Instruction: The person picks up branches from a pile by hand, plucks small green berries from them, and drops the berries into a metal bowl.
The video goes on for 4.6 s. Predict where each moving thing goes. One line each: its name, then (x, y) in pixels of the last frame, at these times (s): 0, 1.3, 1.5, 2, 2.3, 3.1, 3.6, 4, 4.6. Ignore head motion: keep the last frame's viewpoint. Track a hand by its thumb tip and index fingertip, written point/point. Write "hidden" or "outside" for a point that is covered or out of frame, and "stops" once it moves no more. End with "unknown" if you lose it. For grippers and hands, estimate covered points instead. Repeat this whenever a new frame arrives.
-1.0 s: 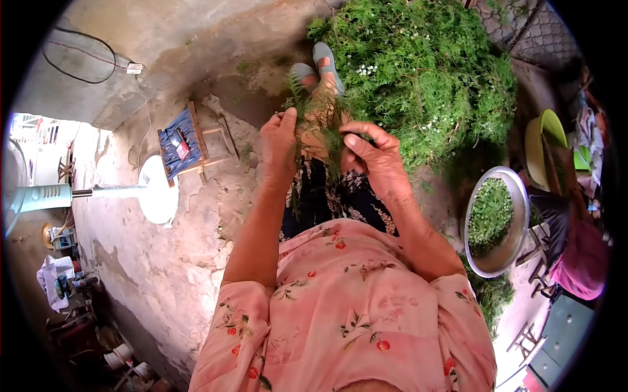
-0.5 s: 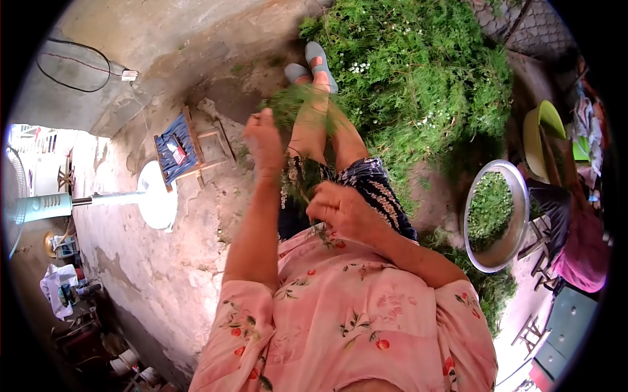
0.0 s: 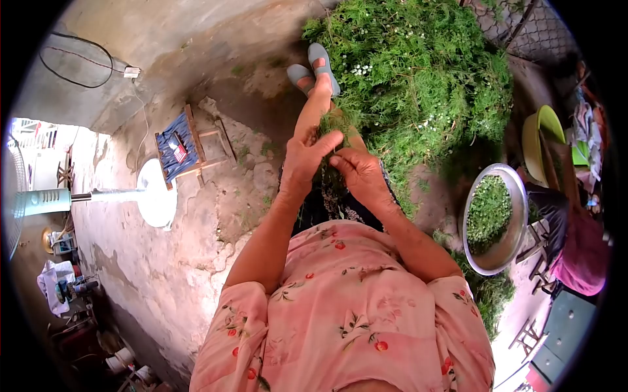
leafy green branch: (332, 145) (340, 124) (342, 120) (349, 145) (345, 135) (283, 127) (324, 161) (326, 154) (292, 113)
left hand: (328, 131)/(330, 129) (333, 115)/(331, 110) (321, 109)/(331, 110) (331, 121)/(341, 128) (328, 122)/(336, 130) (261, 121)/(269, 129) (309, 133)/(311, 147) (309, 133)/(301, 143) (270, 118)/(279, 118)
right hand: (332, 161)/(334, 160) (429, 171)/(424, 179) (508, 172)/(508, 167) (483, 164)/(482, 156) (353, 153)/(357, 150) (348, 181)/(349, 184) (343, 142)/(337, 138) (328, 161)/(327, 168) (524, 191)/(527, 185)

